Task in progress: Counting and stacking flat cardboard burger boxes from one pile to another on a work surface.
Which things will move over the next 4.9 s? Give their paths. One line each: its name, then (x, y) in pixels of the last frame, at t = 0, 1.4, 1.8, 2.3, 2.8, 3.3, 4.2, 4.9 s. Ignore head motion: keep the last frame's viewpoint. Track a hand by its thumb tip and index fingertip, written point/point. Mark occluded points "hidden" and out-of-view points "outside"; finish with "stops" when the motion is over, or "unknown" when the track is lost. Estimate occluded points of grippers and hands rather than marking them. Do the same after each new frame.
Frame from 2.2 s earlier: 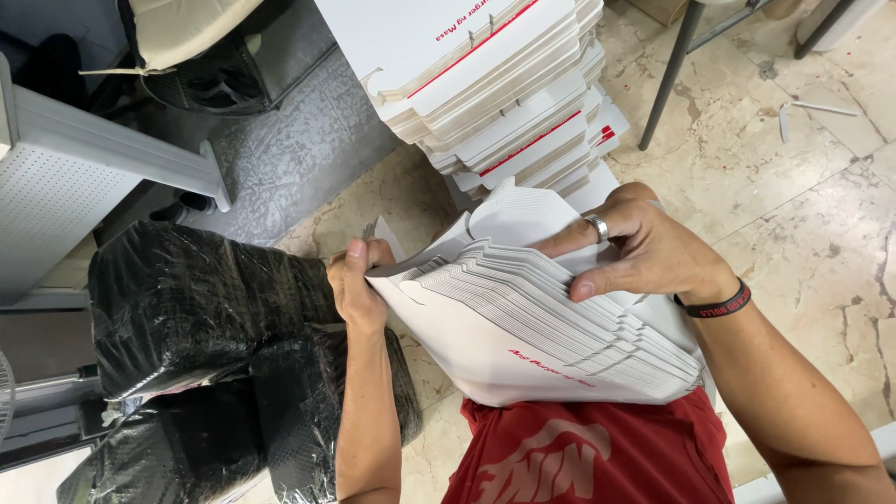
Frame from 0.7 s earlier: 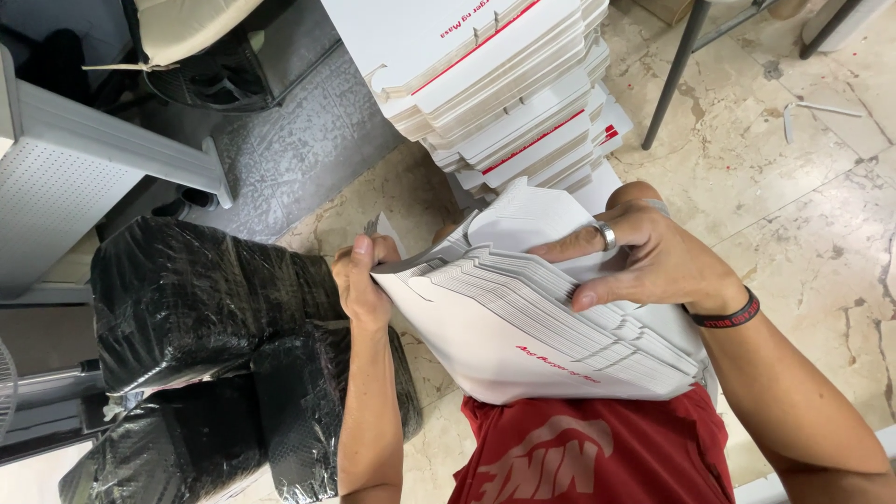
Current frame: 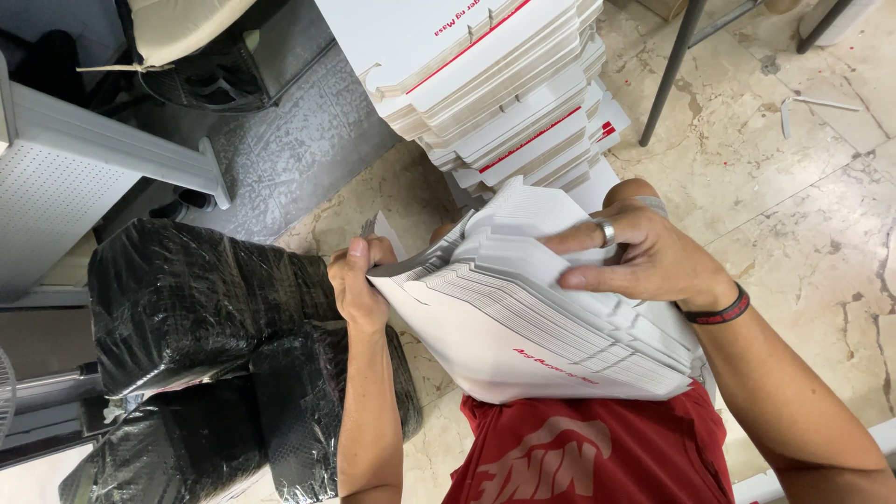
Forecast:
right hand: (556, 279)/(536, 234) (575, 306)/(538, 260) (562, 283)/(545, 249) (571, 326)/(531, 246) (564, 310)/(535, 252) (564, 298)/(525, 247) (554, 300)/(521, 248) (548, 298)/(528, 252)

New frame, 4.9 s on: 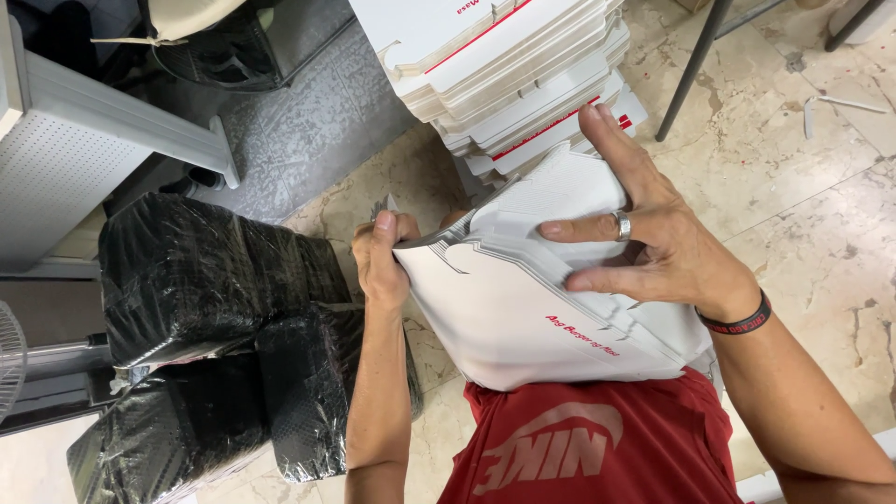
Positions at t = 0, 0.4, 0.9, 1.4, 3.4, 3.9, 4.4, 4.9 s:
bundle of flat white burger boxes: (546, 280) (554, 273) (508, 281) (513, 252) (521, 270) (523, 264) (504, 273) (516, 334)
single flat white burger box: hidden hidden outside outside hidden hidden outside (552, 189)
left hand: (385, 217)/(395, 263) (399, 196)/(424, 240) (586, 172)/(554, 182) (588, 160)/(558, 179) (586, 150)/(560, 172) (586, 159)/(572, 147) (445, 159)/(491, 140) (265, 227)/(332, 167)
right hand: (567, 279)/(549, 230) (584, 250)/(573, 212) (690, 61)/(705, 59) outside unknown

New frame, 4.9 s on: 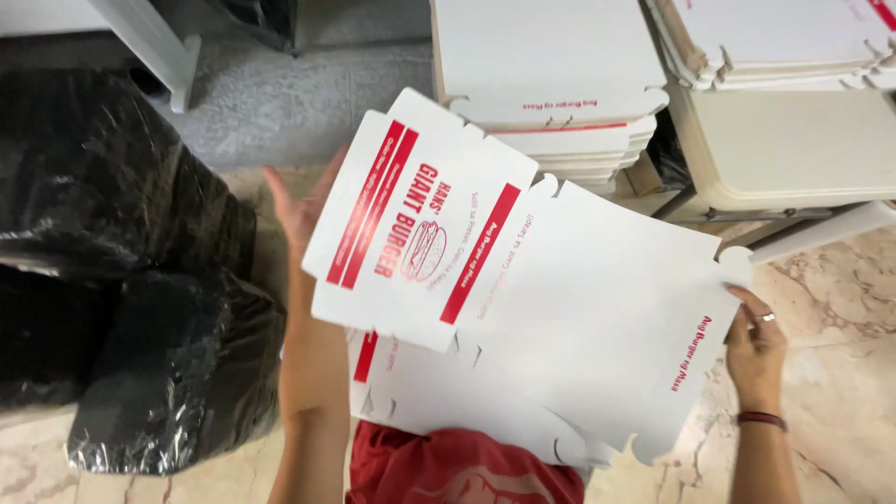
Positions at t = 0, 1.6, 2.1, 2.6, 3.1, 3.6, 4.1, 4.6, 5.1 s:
bundle of flat white burger boxes: (455, 385) (502, 287) (528, 333) (533, 345) (530, 339) (525, 119) outside outside outside
single flat white burger box: (525, 273) (504, 289) (512, 343) (514, 350) (523, 340) (531, 107) outside outside outside
left hand: (270, 178)/(356, 158) (250, 279)/(247, 246) (314, 304)/(295, 254) (309, 275)/(306, 272) (293, 261)/(313, 270) outside unknown
right hand: (740, 312)/(728, 290) (727, 380)/(746, 355) unknown

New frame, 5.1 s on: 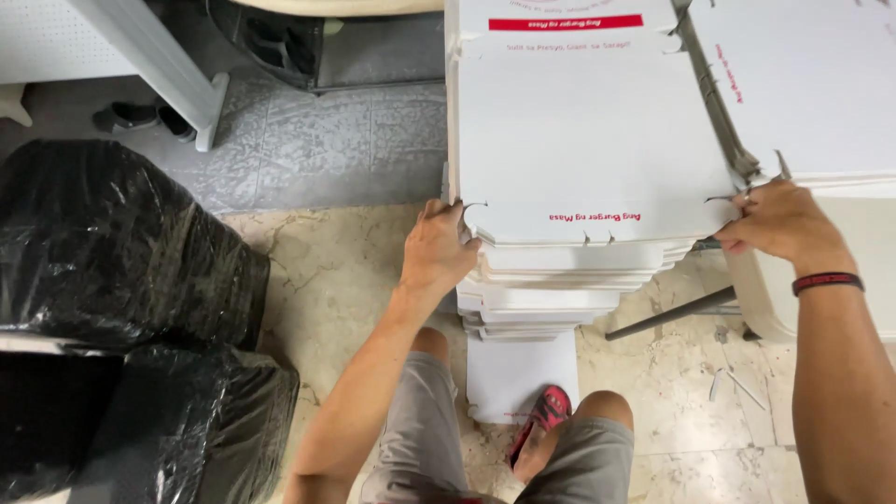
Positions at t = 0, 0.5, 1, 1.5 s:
left hand: (475, 242)/(462, 237) (466, 227)/(455, 236) (462, 234)/(447, 215) (464, 231)/(456, 209)
right hand: (728, 243)/(735, 235) (720, 232)/(729, 229) (696, 234)/(709, 220) (711, 236)/(709, 228)

